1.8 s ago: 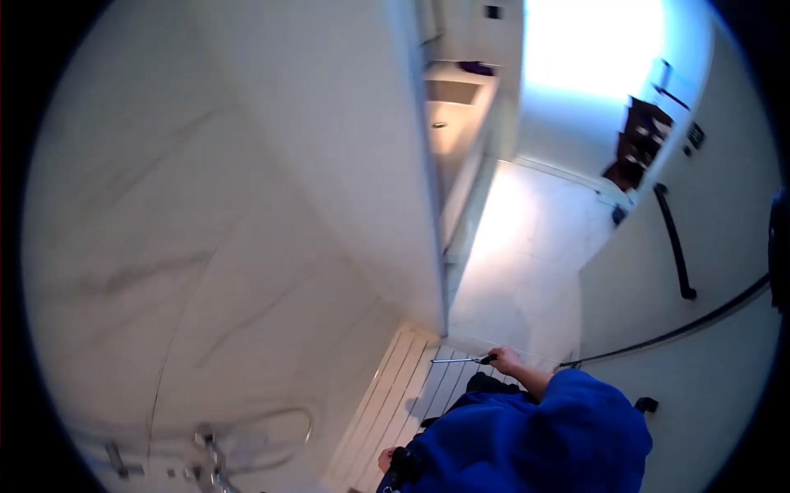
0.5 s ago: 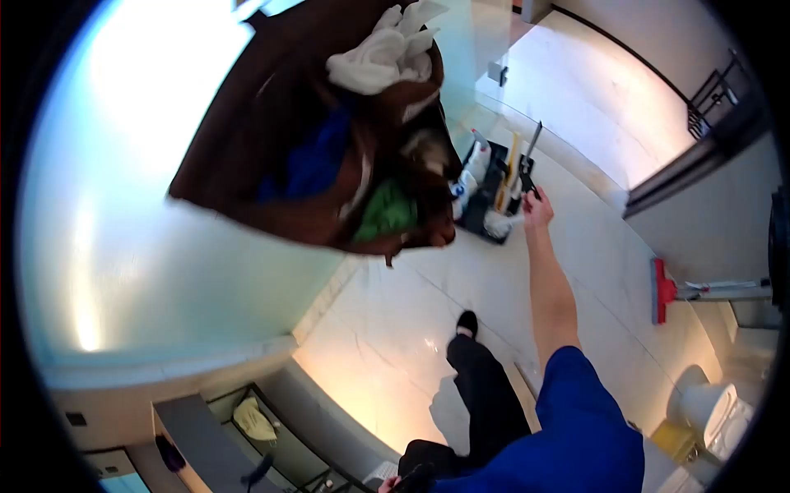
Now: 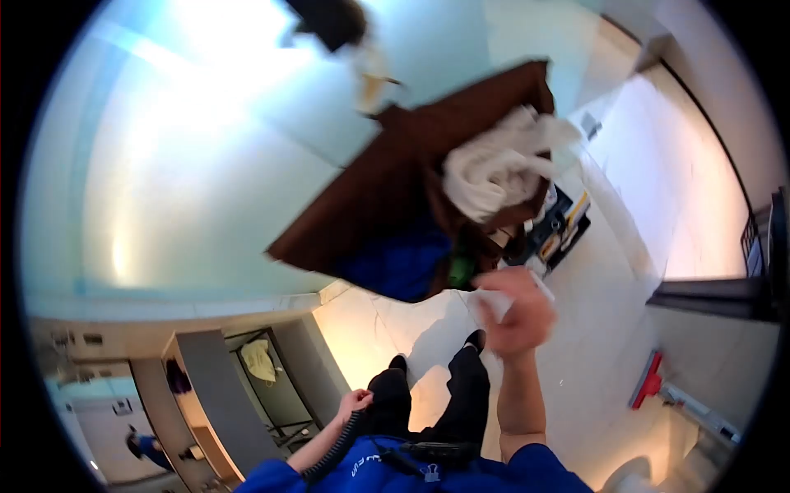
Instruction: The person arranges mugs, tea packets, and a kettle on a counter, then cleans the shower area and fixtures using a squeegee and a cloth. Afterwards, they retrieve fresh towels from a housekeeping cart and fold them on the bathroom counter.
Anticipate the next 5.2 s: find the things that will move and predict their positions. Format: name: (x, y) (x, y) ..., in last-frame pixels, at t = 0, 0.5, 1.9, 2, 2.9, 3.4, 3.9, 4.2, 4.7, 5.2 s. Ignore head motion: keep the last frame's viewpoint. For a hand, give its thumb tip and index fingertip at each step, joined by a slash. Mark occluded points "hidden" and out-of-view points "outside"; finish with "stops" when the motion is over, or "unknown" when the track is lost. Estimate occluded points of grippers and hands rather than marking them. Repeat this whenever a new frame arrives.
blue cloth: (393, 265) (256, 399) (359, 412) (394, 410) outside outside hidden hidden outside outside
purple cloth: (176, 377) (176, 377) (557, 304) (531, 259) hidden hidden hidden hidden hidden hidden
left hand: (371, 396)/(371, 396) (234, 406)/(253, 379) (358, 393)/(359, 395) (384, 397)/(385, 400) outside outside unknown
right hand: (478, 291)/(487, 275) (246, 407)/(250, 400) (569, 301)/(562, 291) (542, 244)/(532, 237) outside outside unknown

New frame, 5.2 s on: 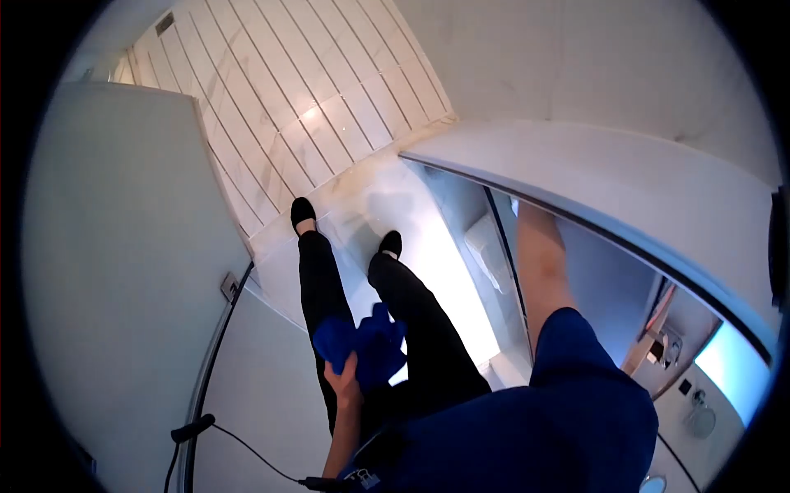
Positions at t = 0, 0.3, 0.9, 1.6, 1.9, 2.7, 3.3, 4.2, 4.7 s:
blue cloth: (363, 348) (348, 338) (344, 336) (285, 301) (277, 262) (253, 11) hidden hidden hidden
rolled gray bath mat: hidden hidden (440, 179) (383, 167) (433, 85) (465, 69) stops
left hand: (351, 350)/(341, 338) (337, 350)/(333, 336) (330, 347)/(329, 335) (264, 308)/(271, 293) (242, 267)/(265, 253) outside/(249, 9) unknown
right hand: (528, 146)/(533, 145) (520, 133)/(524, 130) (465, 181)/(463, 175) (434, 178)/(428, 158) (467, 88)/(469, 79) (353, 25)/(355, 14) unknown

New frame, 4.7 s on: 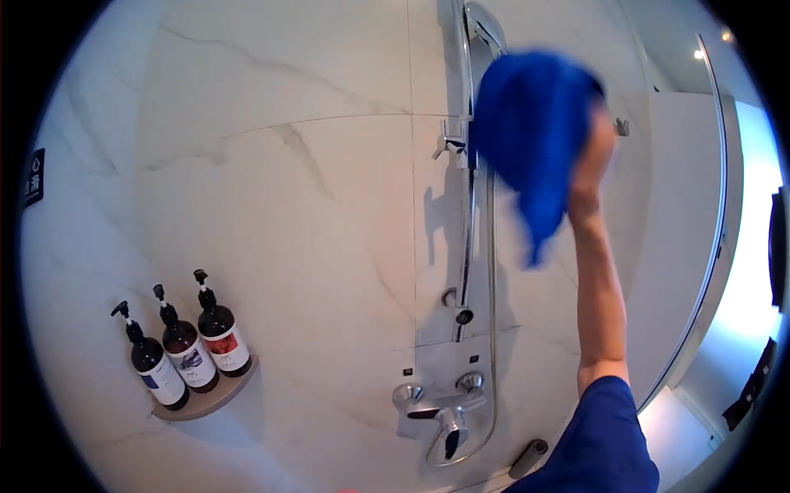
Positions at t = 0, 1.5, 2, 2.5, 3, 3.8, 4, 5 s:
blue cloth: hidden (486, 111) (504, 336) (465, 211) (458, 361) (475, 387) (429, 380) (451, 391)

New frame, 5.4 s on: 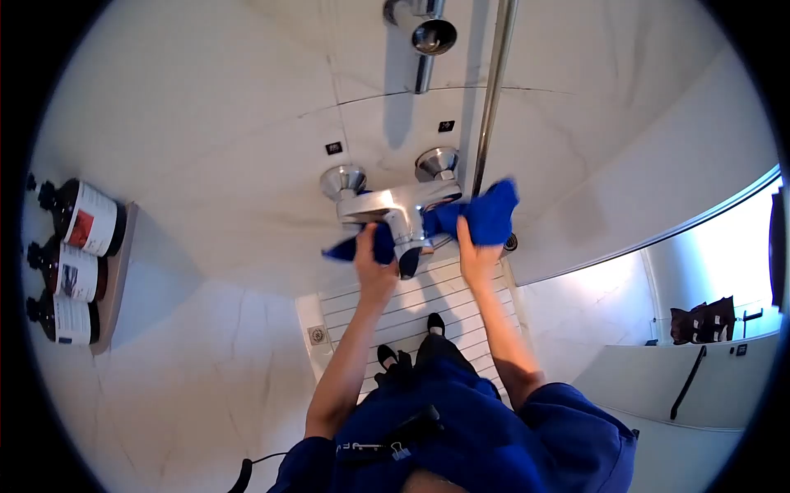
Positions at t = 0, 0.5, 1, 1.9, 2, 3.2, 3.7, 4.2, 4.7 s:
blue cloth: (451, 219) (371, 255) (421, 301) (119, 321) (81, 368) (132, 285) (130, 242) (123, 234) (142, 293)
pump bottle with blue label: (67, 318) (67, 318) (67, 318) (67, 326) (83, 338) (58, 324) stops
pump bottle with gray label: (74, 271) (74, 271) (74, 271) (74, 271) (74, 271) (74, 271) (54, 287) hidden hidden
pump bottle with red label: (90, 218) (90, 218) (90, 218) (90, 218) (90, 218) (90, 218) (90, 218) (80, 247) (58, 262)
left hand: (388, 256)/(376, 228) (370, 257)/(375, 250) (407, 317)/(396, 305) (80, 330)/(64, 348) (102, 362)/(81, 369) (69, 310)/(57, 353) unknown
right hand: (454, 228)/(461, 219) (401, 229)/(394, 230) (431, 302)/(420, 285) (125, 342)/(111, 330) (91, 397)/(71, 370) (126, 265)/(117, 262) (123, 252)/(122, 246) (109, 246)/(104, 229) (144, 301)/(119, 280)

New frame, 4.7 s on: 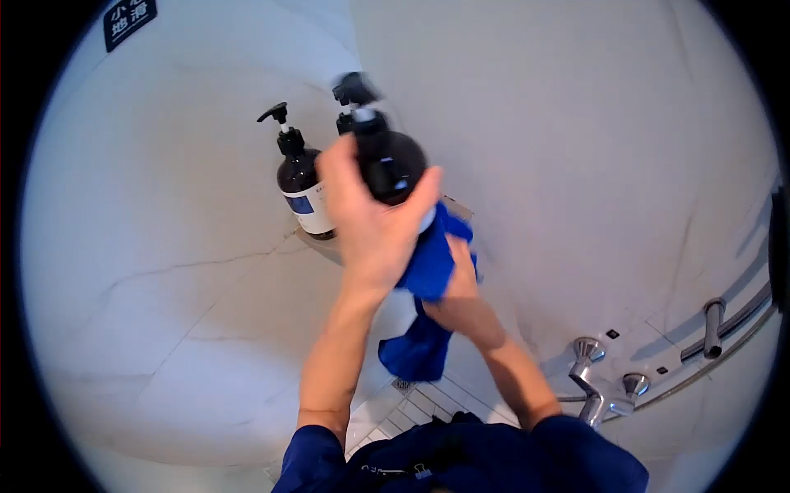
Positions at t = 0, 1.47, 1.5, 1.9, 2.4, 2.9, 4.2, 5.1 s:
blue cloth: (430, 283) (463, 245) (462, 244) (454, 249) (454, 259) (413, 324) hidden outside
pump bottle with red label: (397, 179) (431, 170) (431, 170) (439, 164) (434, 173) (434, 173) hidden hidden
left hand: (424, 179)/(364, 141) (371, 121)/(333, 84) (373, 124)/(336, 87) (447, 77)/(420, 72) (380, 114)/(326, 101) (361, 166)/(301, 140) unknown
right hand: (421, 287)/(423, 255) (437, 242)/(446, 231) (437, 241)/(444, 231) (435, 238)/(440, 229) (435, 245)/(447, 229) (389, 303)/(394, 280) unknown

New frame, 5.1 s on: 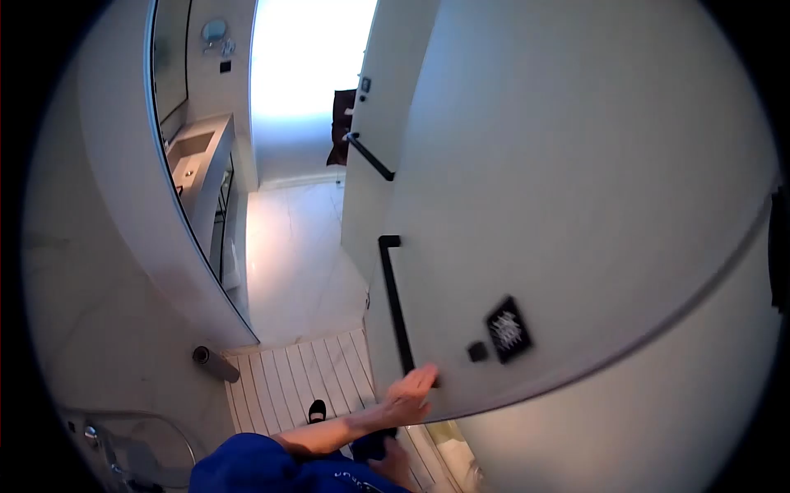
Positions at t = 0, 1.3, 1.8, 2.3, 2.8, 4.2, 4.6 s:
blue cloth: (373, 445) (362, 152) (302, 167) (261, 181) (232, 191) (346, 119) hidden
brown fabric pocket organizer: (341, 127) (341, 127) (341, 127) (341, 127) (341, 127) (357, 121) (342, 113)
white plastic basket: hidden (232, 208) (230, 239) (230, 263) stops
left hand: (424, 399)/(431, 370) (268, 233)/(269, 236) unknown
right hand: (366, 456)/(380, 435) (361, 148)/(367, 140) unknown

